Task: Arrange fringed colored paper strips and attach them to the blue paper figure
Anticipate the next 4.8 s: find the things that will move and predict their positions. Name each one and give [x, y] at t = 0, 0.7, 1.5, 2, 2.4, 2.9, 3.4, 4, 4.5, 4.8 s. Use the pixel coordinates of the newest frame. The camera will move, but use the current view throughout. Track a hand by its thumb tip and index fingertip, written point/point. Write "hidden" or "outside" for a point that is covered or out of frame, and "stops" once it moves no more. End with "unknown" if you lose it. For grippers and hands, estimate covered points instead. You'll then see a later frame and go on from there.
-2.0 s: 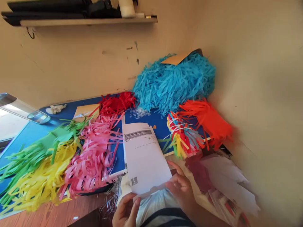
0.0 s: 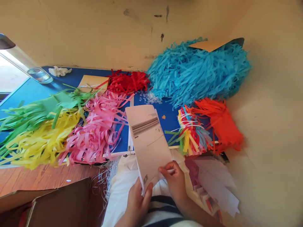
white printed packaging envelope: [149, 145] [152, 147] [146, 145] [150, 147] [144, 145] [140, 147] [137, 120] [165, 181] [170, 176] [171, 170]
left hand: [149, 182]/[151, 176] [149, 184]/[152, 172] [146, 178]/[149, 174] [147, 180]/[150, 179] [151, 182]/[147, 178] [149, 184]/[141, 175] [132, 181]/[137, 164] [113, 208]/[109, 213] [153, 171]/[154, 153] [161, 159]/[162, 157]
right hand: [160, 167]/[166, 171] [159, 172]/[166, 174] [158, 178]/[164, 176] [158, 177]/[164, 176] [161, 177]/[166, 168] [163, 172]/[163, 172] [162, 165]/[156, 167] outside [182, 139]/[177, 143] [188, 139]/[183, 142]

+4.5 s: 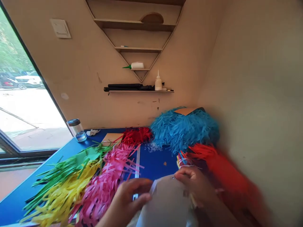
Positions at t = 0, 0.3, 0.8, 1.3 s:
white printed packaging envelope: [167, 203] [169, 201] [170, 213] [169, 216]
left hand: [153, 189]/[155, 182] [159, 187]/[161, 187] [158, 200]/[160, 206] [157, 198]/[161, 195]
right hand: [173, 173]/[173, 179] [179, 175]/[179, 181] [170, 193]/[169, 202] [164, 193]/[163, 200]

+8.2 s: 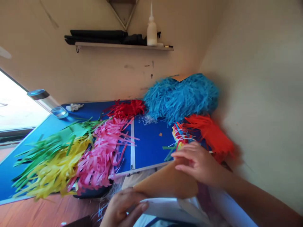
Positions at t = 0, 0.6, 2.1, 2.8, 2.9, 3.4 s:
white printed packaging envelope: [168, 208] [167, 198] [163, 178] stops
brown paper sheet: [167, 183] [155, 183] [157, 152] stops
left hand: [148, 202]/[150, 202] [151, 196]/[152, 198] [147, 177]/[147, 181] stops
right hand: [175, 165]/[171, 161] [155, 173]/[156, 175] stops

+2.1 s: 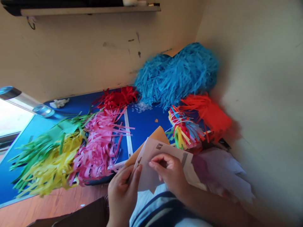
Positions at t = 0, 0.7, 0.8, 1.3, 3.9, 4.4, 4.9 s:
white printed packaging envelope: [159, 165] [160, 167] [160, 167] [160, 166] hidden [125, 179] [141, 131]
brown paper sheet: [152, 140] [154, 140] [154, 140] [153, 138] [118, 99] [107, 91] [107, 91]
right hand: [150, 162]/[151, 164] [150, 162]/[151, 165] [150, 162]/[151, 165] [149, 161]/[151, 163] [120, 93]/[123, 96] [126, 164]/[131, 170] [152, 135]/[152, 134]

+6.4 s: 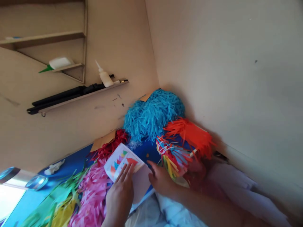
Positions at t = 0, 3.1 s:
white printed packaging envelope: [129, 173] [149, 171]
left hand: [127, 177]/[133, 164] [163, 171]/[166, 163]

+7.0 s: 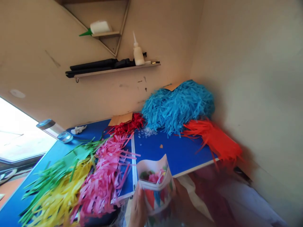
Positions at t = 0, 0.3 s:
right hand: [170, 190]/[165, 179] [165, 179]/[163, 169]

